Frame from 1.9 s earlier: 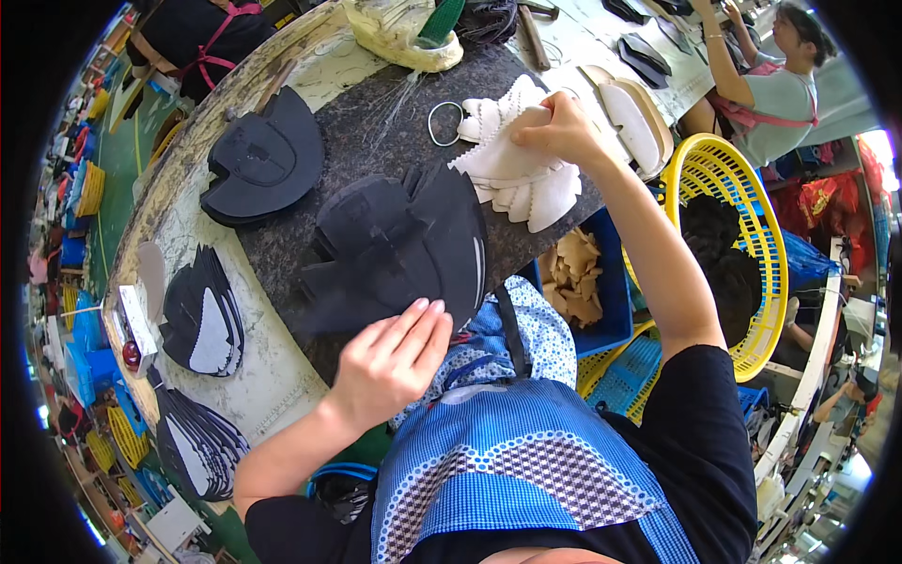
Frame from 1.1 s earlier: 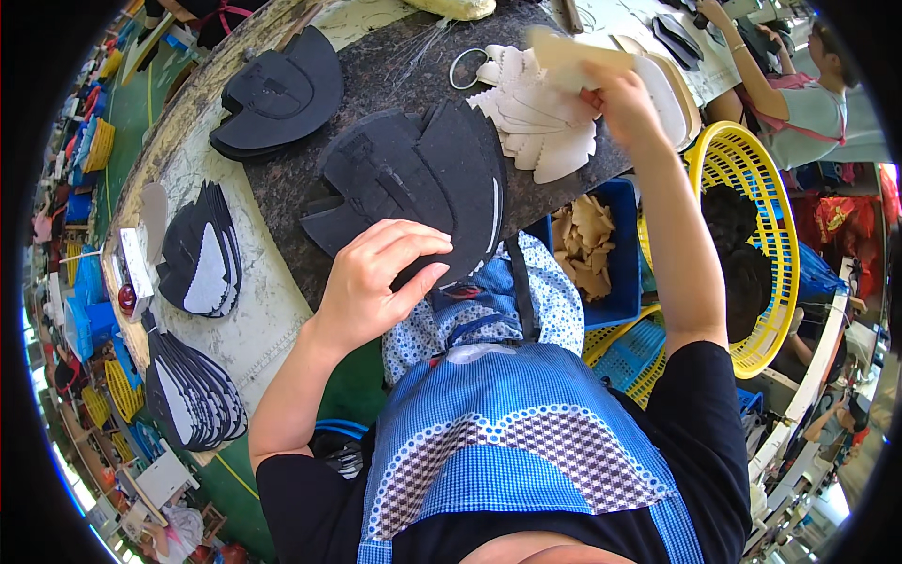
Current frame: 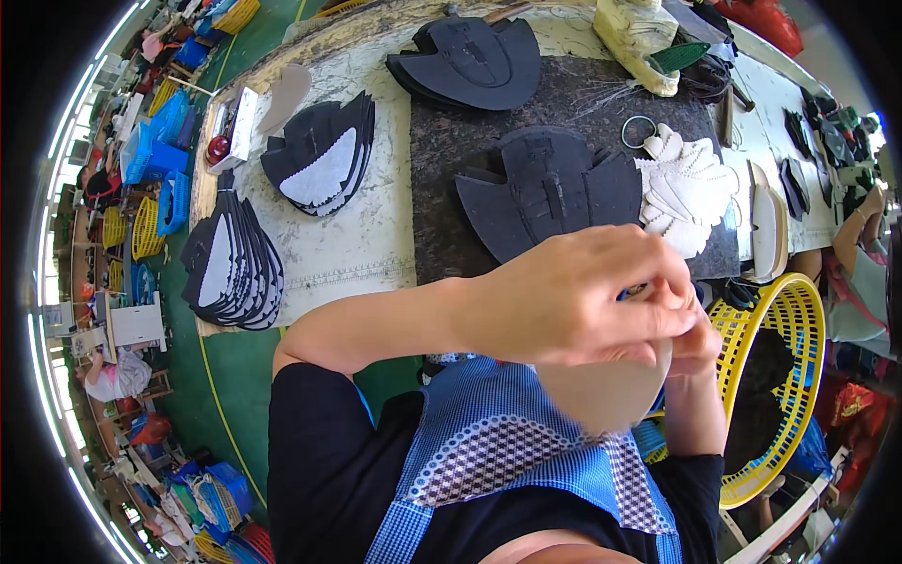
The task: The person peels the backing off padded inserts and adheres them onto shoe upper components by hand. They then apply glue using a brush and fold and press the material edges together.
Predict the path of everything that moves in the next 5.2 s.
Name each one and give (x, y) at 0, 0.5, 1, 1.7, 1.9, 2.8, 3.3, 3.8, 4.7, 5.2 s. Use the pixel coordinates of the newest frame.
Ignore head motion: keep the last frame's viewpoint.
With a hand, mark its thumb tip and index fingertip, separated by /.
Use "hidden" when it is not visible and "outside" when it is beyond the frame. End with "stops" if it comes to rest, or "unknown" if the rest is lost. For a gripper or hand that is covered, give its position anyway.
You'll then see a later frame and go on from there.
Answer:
white serrated insert: (603, 392) (621, 320) (564, 344) (565, 256) (556, 252) (615, 262) hidden hidden hidden hidden
white serrated insert: hidden hidden hidden hidden hidden (704, 201) (724, 249) (676, 415) (746, 458) (579, 325)
black shoe upper piece: (468, 61) (468, 61) (468, 61) (468, 61) (468, 61) (544, 201) (523, 160) stops
left hand: (649, 346)/(688, 324) (594, 448)/(582, 436) (594, 369)/(591, 306) (518, 246)/(505, 235) (532, 148)/(524, 126) (562, 283)/(570, 254) (710, 252)/(706, 233) (642, 368)/(679, 314) (672, 434)/(627, 379) (615, 301)/(625, 275)
right hand: (659, 339)/(658, 342) (683, 203)/(658, 205) (564, 364)/(563, 348) (598, 261)/(626, 229) (552, 345)/(550, 259) (734, 196)/(728, 193) (695, 258)/(710, 241) (659, 386)/(649, 398) (732, 321)/(729, 320) (635, 353)/(621, 314)

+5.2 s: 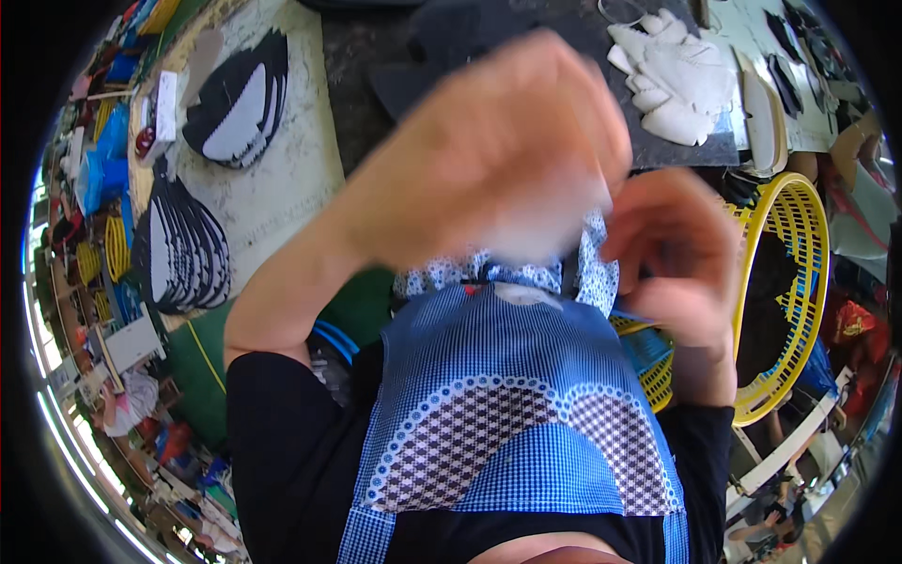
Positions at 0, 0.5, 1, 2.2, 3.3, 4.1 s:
white serrated insert: (543, 226) (528, 124) (509, 136) (583, 163) hidden hidden
white serrated insert: hidden hidden hidden (732, 95) (641, 235) (429, 165)
left hand: (581, 167)/(603, 151) (474, 118)/(464, 109) (468, 117)/(435, 94) (669, 101)/(693, 54) (678, 233)/(726, 241) outside/(354, 80)
right hand: (632, 260)/(605, 208) (583, 101)/(589, 92) (525, 244)/(494, 128) (750, 104)/(739, 95) (722, 218)/(696, 216) (720, 225)/(699, 208)

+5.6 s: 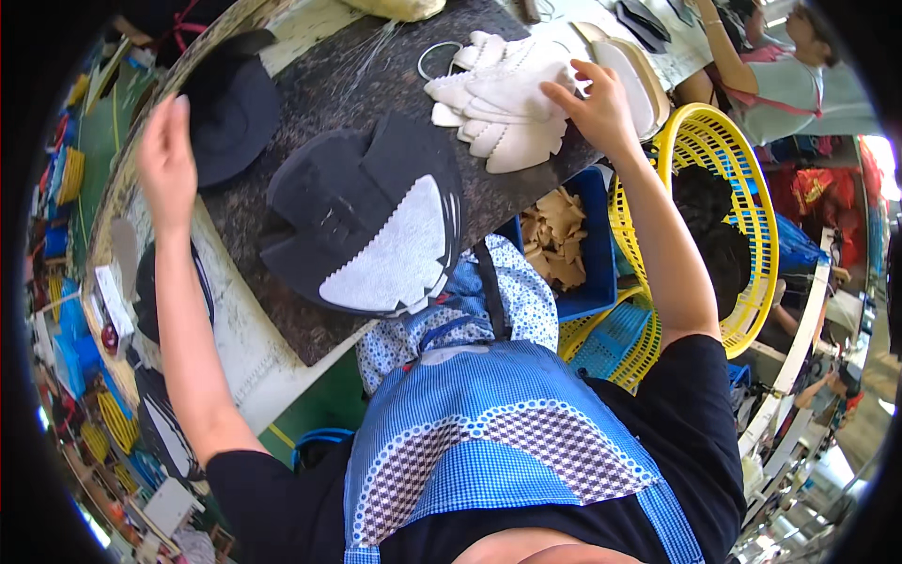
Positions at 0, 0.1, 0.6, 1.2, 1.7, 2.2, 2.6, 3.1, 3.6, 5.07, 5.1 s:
white serrated insert: (521, 82) (528, 91) (542, 83) (484, 218) (532, 268) (372, 329) (336, 313) (283, 304) (279, 311) (438, 345) (433, 358)
black shoe upper piece: (223, 87) (243, 64) (352, 201) (338, 201) stops
tan backing paper: hidden hidden hidden hidden (532, 218) (593, 220) hidden hidden hidden hidden hidden
tan backing paper: hidden hidden hidden hidden hidden (427, 314) (374, 318) (299, 254) hidden hidden hidden
left hand: (177, 105)/(180, 96) (206, 150)/(206, 121) (384, 300)/(380, 259) (479, 196)/(468, 203) (506, 305)/(527, 324) (166, 309)/(259, 336) (146, 262)/(252, 322) (142, 431)/(233, 353) (127, 327)/(206, 333) (460, 393)/(424, 306) (490, 388)/(452, 308)
right hand: (547, 86)/(573, 68) (551, 89)/(583, 71) (593, 62)/(579, 65) (525, 193)/(507, 185) (577, 190)/(537, 207) (600, 206)/(605, 213) (468, 283)/(464, 262) (333, 328)/(335, 317) (341, 348)/(349, 352) (489, 335)/(479, 314) (459, 358)/(452, 335)

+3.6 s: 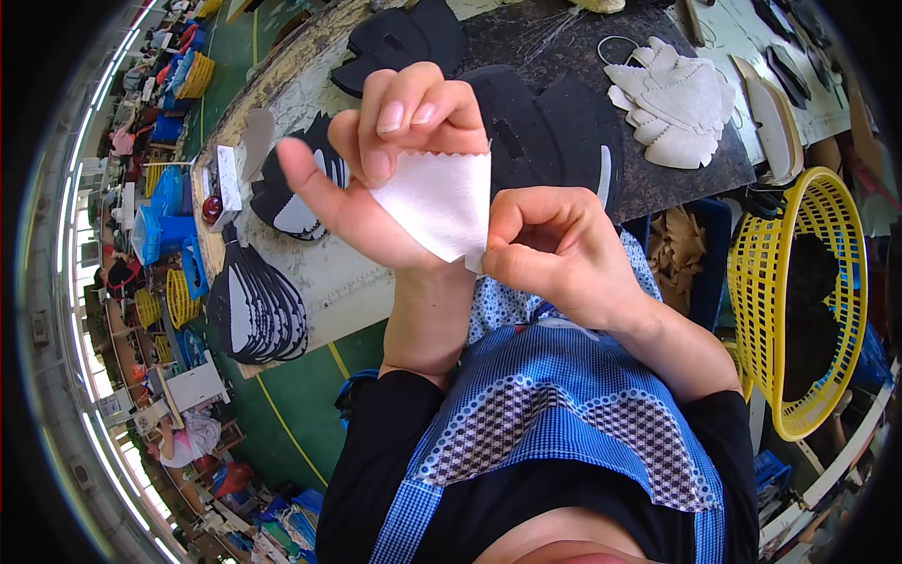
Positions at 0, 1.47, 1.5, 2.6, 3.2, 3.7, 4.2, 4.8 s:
white serrated insert: (444, 202) (567, 300) (557, 312) (587, 172) stops
white serrated insert: hidden hidden hidden hidden (684, 95) (653, 150) (624, 280) (612, 203)
black shoe upper piece: (402, 42) (402, 42) (402, 42) (398, 55) (515, 159) (513, 132) stops
left hand: (283, 148)/(364, 191) (586, 340)/(575, 251) (609, 350)/(598, 263) (428, 86)/(431, 59) (537, 255)/(546, 221) (651, 157)/(634, 68) (654, 259)/(653, 211) (668, 302)/(674, 306)
right hand: (488, 260)/(494, 267) (616, 305)/(609, 287) (582, 319)/(578, 299) (569, 275)/(545, 189) (682, 99)/(712, 77) (677, 137)/(679, 115) (689, 267)/(681, 262) (670, 142)/(649, 159)

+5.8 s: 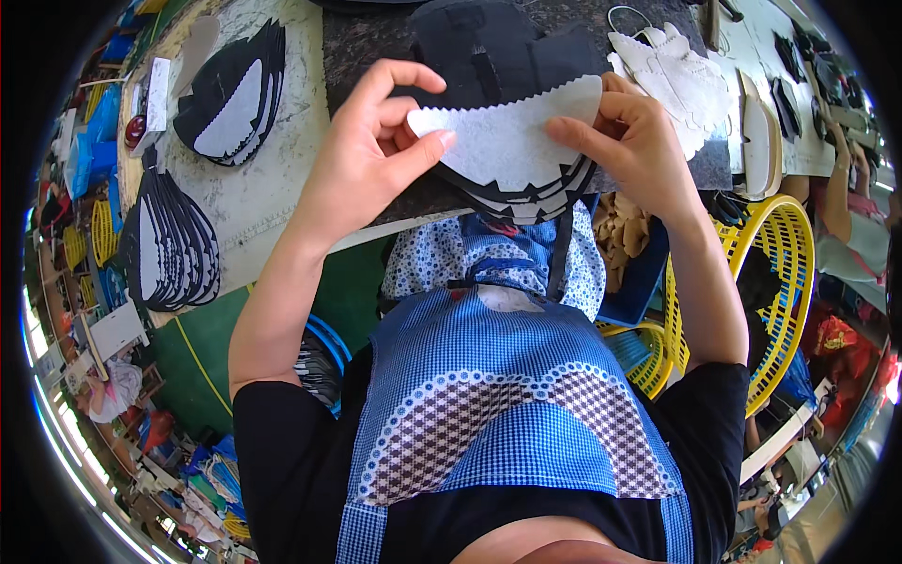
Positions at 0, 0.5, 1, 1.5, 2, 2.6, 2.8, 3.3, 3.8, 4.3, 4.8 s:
white serrated insert: (507, 141) (503, 150) (599, 162) (599, 162) (599, 162) (599, 162) (599, 162) (599, 162) hidden hidden hidden
white serrated insert: hidden hidden (680, 90) (704, 106) (642, 162) (635, 220) (554, 147) (401, 208) (524, 145) (513, 152) (507, 166)
black shoe upper piece: outside outside outside (522, 87) (518, 67) stops
tan backing paper: hidden hidden hidden hidden hidden (694, 182) (667, 126) hidden hidden hidden hidden
left hand: (448, 136)/(433, 89) (452, 44)/(427, 35) outside (517, 183)/(528, 143) (662, 134)/(650, 126) (611, 234)/(639, 251) (606, 248)/(623, 268) (401, 25)/(427, 149) (473, 130)/(459, 71) (471, 98)/(454, 83) outside
right hand: (553, 131)/(591, 137) (525, 209)/(541, 171) (707, 110)/(733, 116) (748, 114)/(740, 108) (704, 156)/(688, 135) (720, 177)/(692, 174) (653, 126)/(620, 131) (685, 251)/(671, 228) (575, 130)/(605, 131) (517, 257)/(492, 160) (695, 104)/(716, 78)

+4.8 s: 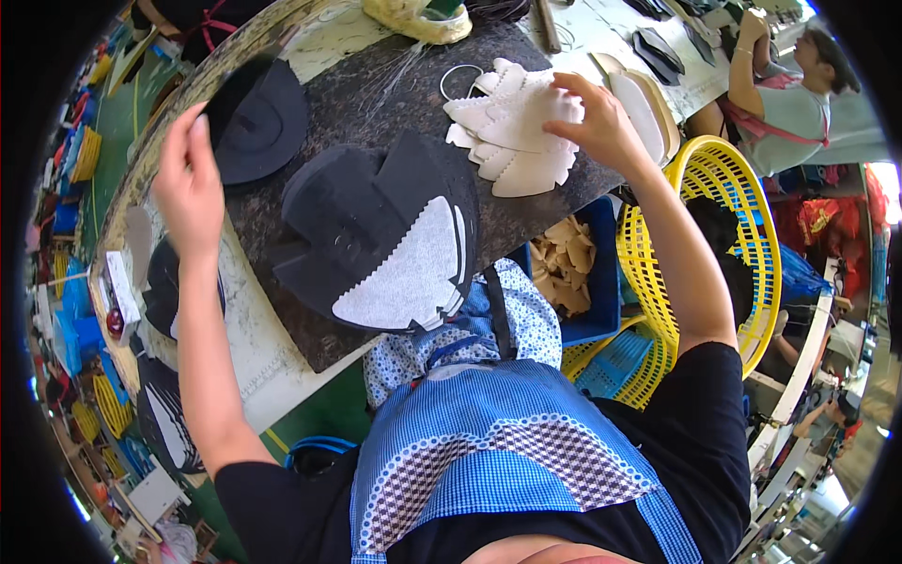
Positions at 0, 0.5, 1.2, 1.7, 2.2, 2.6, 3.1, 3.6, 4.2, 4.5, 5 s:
white serrated insert: (528, 110) (532, 113) (469, 222) (509, 386) (515, 343) (473, 289) (309, 384) (415, 256) (413, 259) (405, 279) (405, 279)
white serrated insert: hidden hidden hidden hidden hidden hidden hidden hidden hidden (523, 105) (542, 104)
black shoe upper piece: (240, 99) (359, 235) (341, 219) (341, 219) (341, 219) (341, 219) (341, 219) (341, 219) (341, 219) (341, 219) hidden
black shoe upper piece: (271, 130) (271, 130) (271, 130) (271, 130) (271, 130) (271, 130) (271, 130) (271, 130) (271, 130) (243, 126) (351, 235)
left hand: (200, 122)/(199, 111) (392, 327)/(395, 307) (457, 222)/(439, 215) (513, 371)/(530, 264) (496, 333)/(517, 329) (457, 396)/(443, 400) (235, 440)/(280, 352) (352, 292)/(297, 220) (304, 172)/(280, 159) (261, 152)/(263, 139) (394, 334)/(385, 303)
right hand: (552, 116)/(560, 76) (540, 121)/(557, 105) (508, 205)/(511, 175) (542, 357)/(548, 350) (546, 284)/(508, 295) (543, 182)/(514, 182) (595, 260)/(597, 240) (444, 240)/(459, 221) (442, 348)/(379, 281) (560, 123)/(570, 112) (542, 109)/(573, 84)

